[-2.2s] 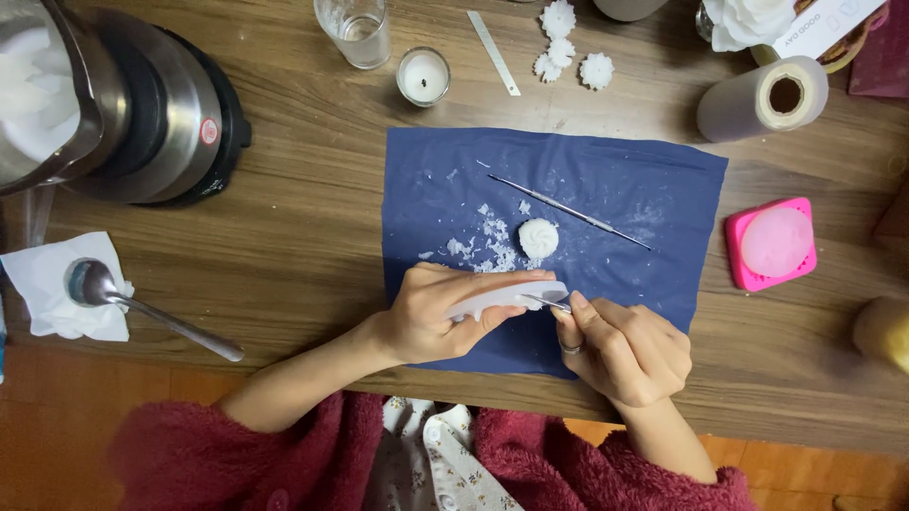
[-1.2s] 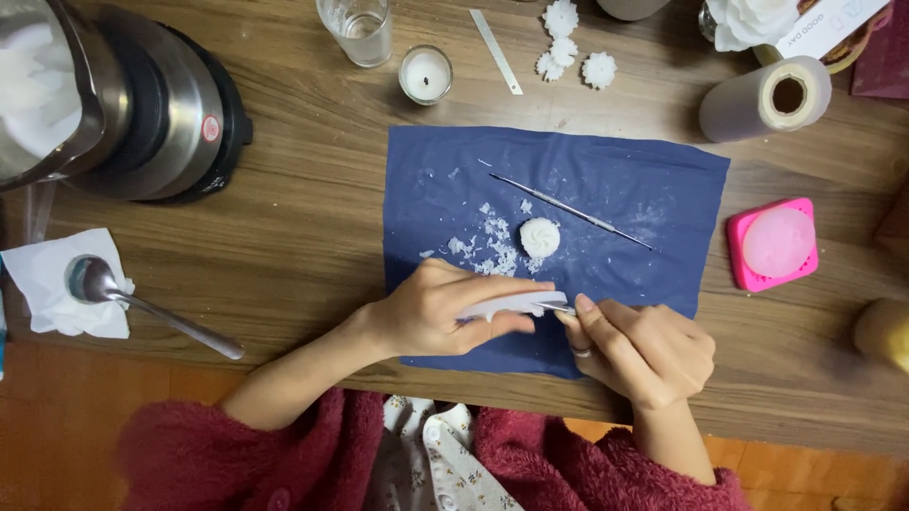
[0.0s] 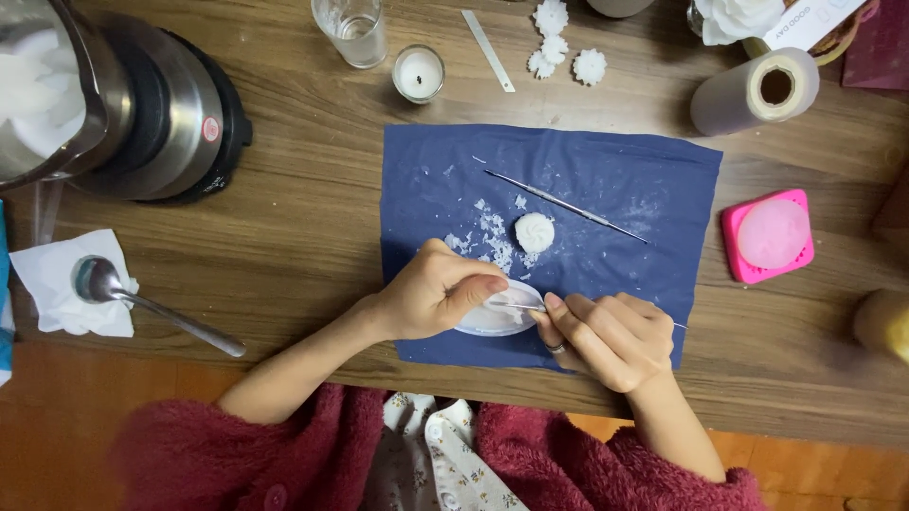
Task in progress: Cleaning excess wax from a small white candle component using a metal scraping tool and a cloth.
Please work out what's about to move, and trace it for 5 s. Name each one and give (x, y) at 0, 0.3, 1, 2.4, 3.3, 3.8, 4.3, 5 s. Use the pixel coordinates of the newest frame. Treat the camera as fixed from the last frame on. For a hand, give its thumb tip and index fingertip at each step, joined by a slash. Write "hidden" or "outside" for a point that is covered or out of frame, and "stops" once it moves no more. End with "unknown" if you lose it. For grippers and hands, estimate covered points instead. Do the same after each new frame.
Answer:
round translucent plastic lid with wax: (497, 308) (499, 281) (501, 273) (504, 278) (508, 295) (466, 238) (457, 245) (528, 301)
metal scraping tool with flat tip: (585, 314) (596, 301) (604, 295) (608, 287) (615, 322) (612, 296) (544, 309) (582, 309)
left hand: (500, 277)/(512, 291) (487, 253)/(504, 272) (510, 278)/(527, 250) (479, 261)/(562, 254) (497, 326)/(559, 263) (406, 211)/(491, 155) (418, 231)/(475, 194) (552, 369)/(578, 307)
right hand: (549, 312)/(551, 307) (575, 301)/(582, 294) (578, 279)/(580, 283) (537, 286)/(560, 274) (559, 291)/(563, 322) (572, 279)/(569, 274) (527, 296)/(506, 288) (533, 348)/(542, 317)

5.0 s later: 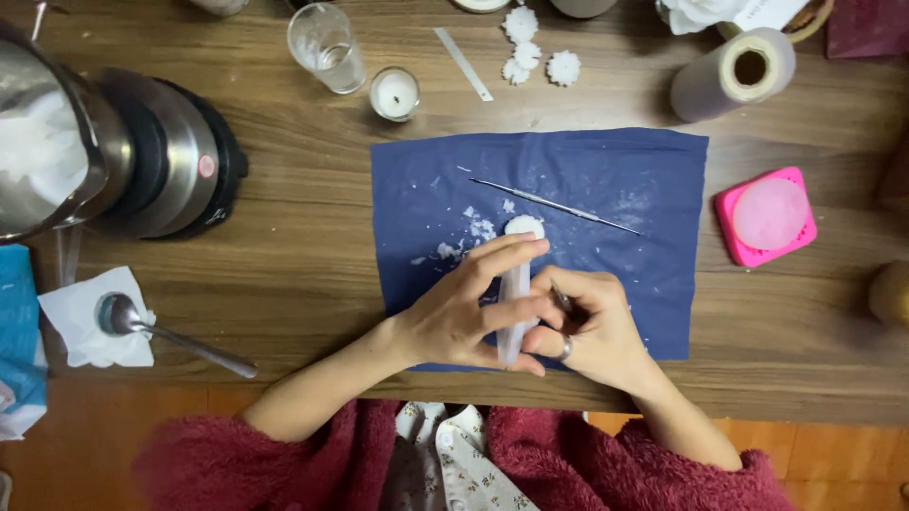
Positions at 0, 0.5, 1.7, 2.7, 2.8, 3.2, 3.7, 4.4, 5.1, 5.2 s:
round translucent plastic lid with wax: (513, 301) (514, 296) (516, 294) (503, 281) (501, 283) (490, 309) (463, 284) (465, 290) (449, 218) (433, 204)
metal scraping tool with flat tip: (568, 305) (559, 319) (567, 325) (650, 248) stops
left hand: (545, 367)/(557, 304) (532, 381)/(519, 205) (512, 348)/(547, 234) (516, 318)/(538, 231) (513, 316)/(535, 235) (486, 340)/(538, 260) (467, 325)/(516, 217) (450, 257)/(527, 222) (429, 176)/(455, 144) (423, 169)/(441, 132)
right hand: (520, 347)/(531, 316) (508, 307)/(527, 325) (528, 325)/(532, 334) (498, 313)/(527, 294) (494, 302)/(520, 300) (504, 303)/(528, 346) (473, 320)/(499, 284) (488, 280)/(502, 305) (566, 228)/(539, 197) (579, 213)/(553, 214)

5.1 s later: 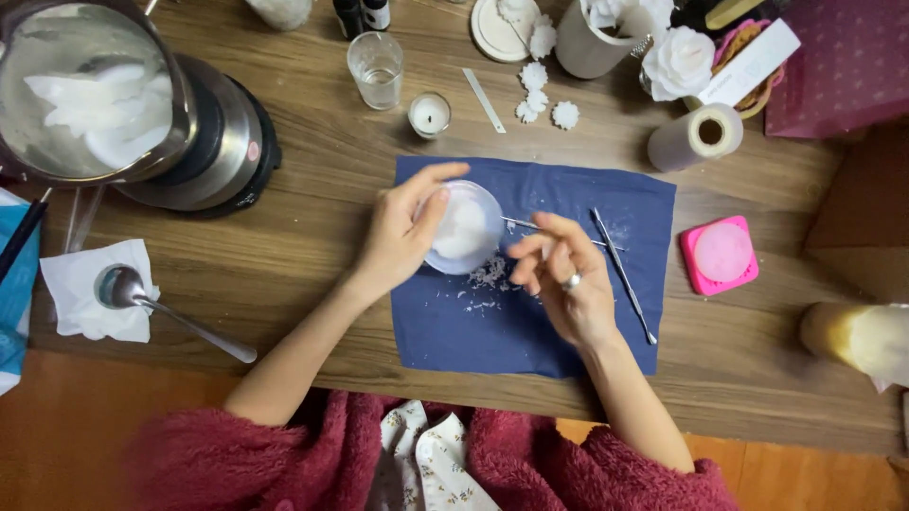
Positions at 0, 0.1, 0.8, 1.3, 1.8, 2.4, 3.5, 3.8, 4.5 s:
round translucent plastic lid with wax: (460, 227) (445, 215) stops
small white wax piece: hidden hidden (505, 259) (503, 263) hidden hidden hidden hidden (510, 295)
left hand: (443, 192)/(469, 167) (437, 186)/(457, 156) (510, 282)/(494, 246) (503, 260)/(516, 247) (507, 281)/(515, 261) (526, 318)/(531, 303) (520, 309)/(522, 313) (519, 316)/(526, 310) (507, 281)/(516, 281)
right hand: (557, 248)/(534, 221) (568, 237)/(544, 237) (495, 282)/(505, 256) (524, 268)/(508, 267) (513, 272)/(507, 262) (529, 314)/(517, 303) (520, 300)/(505, 297) (523, 309)/(516, 307) (494, 314)/(499, 252)

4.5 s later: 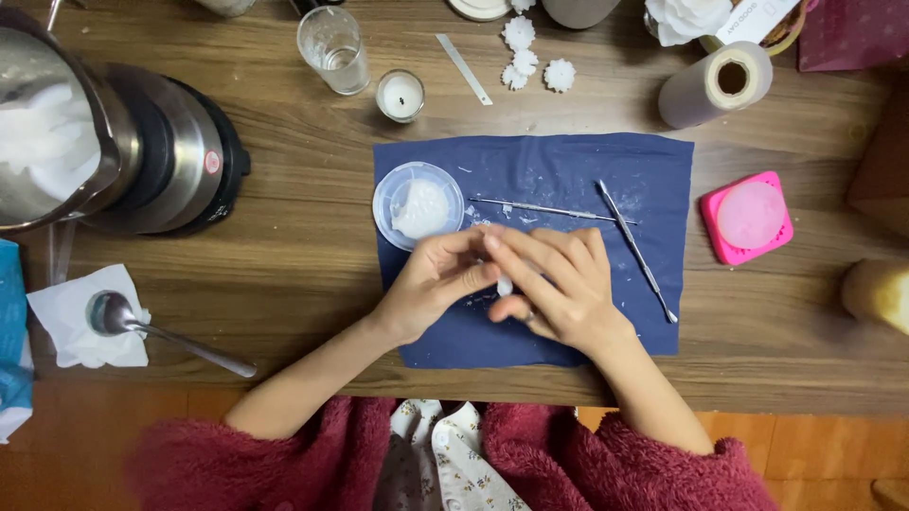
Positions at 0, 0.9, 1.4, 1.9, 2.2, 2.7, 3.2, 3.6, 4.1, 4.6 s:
small white wax piece: (504, 285) (497, 279) (493, 275) (499, 295) (493, 300) (497, 289) (501, 279) hidden hidden hidden
left hand: (501, 269)/(512, 268) (514, 298)/(525, 286) (505, 283)/(509, 272) (512, 304)/(513, 293) (507, 315)/(505, 302) (498, 286)/(487, 312) (495, 265)/(494, 301) (504, 285)/(511, 313) (507, 286)/(513, 286) (483, 244)/(495, 255)
right hand: (486, 310)/(487, 240) (527, 278)/(505, 278) (504, 281)/(484, 254) (501, 291)/(493, 281) (499, 303)/(504, 277) (504, 307)/(504, 280) (492, 275)/(491, 254) (512, 290)/(491, 282) (527, 276)/(490, 257) (507, 266)/(505, 236)

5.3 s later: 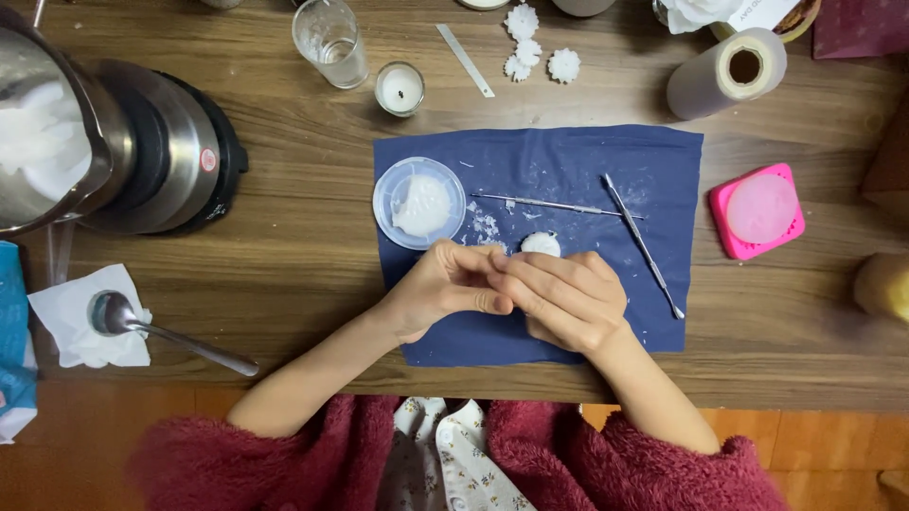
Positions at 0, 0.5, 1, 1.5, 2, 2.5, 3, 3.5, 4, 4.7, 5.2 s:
round translucent plastic lid with wax: (419, 203) (419, 203) (419, 203) (419, 203) (419, 203) (419, 203) (419, 203) (426, 198) (501, 244) (477, 201) (434, 182)
metal scraping tool with flat tip: (643, 246) (643, 246) (643, 246) (643, 246) (643, 246) (643, 246) (643, 246) (643, 246) (643, 246) (643, 246) (660, 232)
left hand: (515, 307)/(513, 297) (512, 281)/(518, 281) (496, 271)/(486, 305) (514, 276)/(499, 282) (532, 314)/(518, 315) outside (376, 175)/(354, 157) (400, 170)/(396, 165) (485, 275)/(498, 228) (450, 233)/(459, 177) (423, 196)/(398, 129)
right hand: (524, 294)/(501, 284) (519, 274)/(488, 256) (480, 301)/(483, 265) (496, 275)/(500, 261) (541, 300)/(523, 289) (512, 279)/(509, 266) (515, 273)/(503, 260) (510, 258)/(502, 248) (485, 273)/(511, 230) (597, 206)/(618, 197) (644, 194)/(657, 198)

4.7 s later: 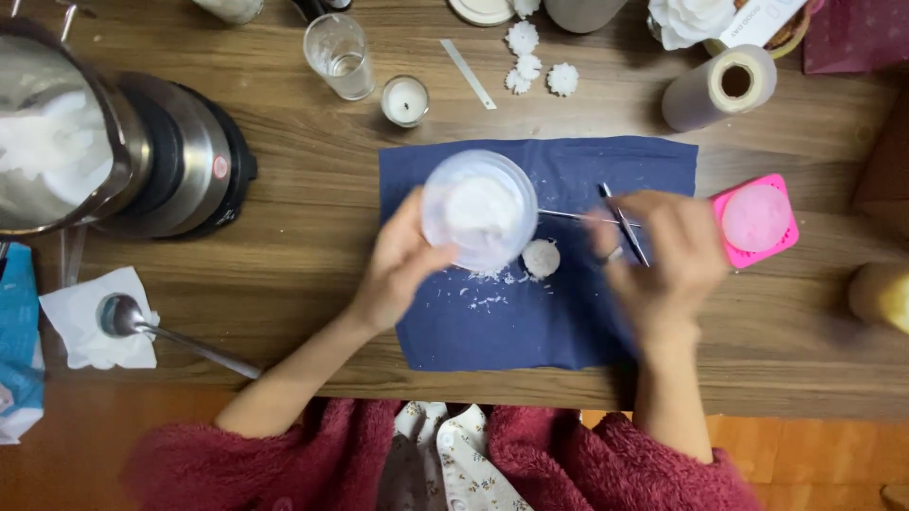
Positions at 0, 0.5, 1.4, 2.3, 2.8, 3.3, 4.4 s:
round translucent plastic lid with wax: (479, 209) (442, 190) (461, 217) (468, 224) (429, 197) (436, 204) (427, 227)
metal scraping tool with flat tip: (639, 253) (654, 241) (519, 294) (522, 301) (500, 279) (503, 281) (494, 295)
left hand: (453, 239)/(461, 186) (428, 203)/(404, 139) (451, 207)/(468, 188) (456, 216)/(431, 265) (419, 183)/(407, 227) (426, 187)/(411, 241) (402, 235)/(464, 148)
right hand: (594, 215)/(614, 207) (639, 205)/(652, 209) (497, 279)/(488, 265) (496, 278)/(500, 289) (488, 267)/(476, 278) (485, 268)/(477, 287) (471, 284)/(466, 307)

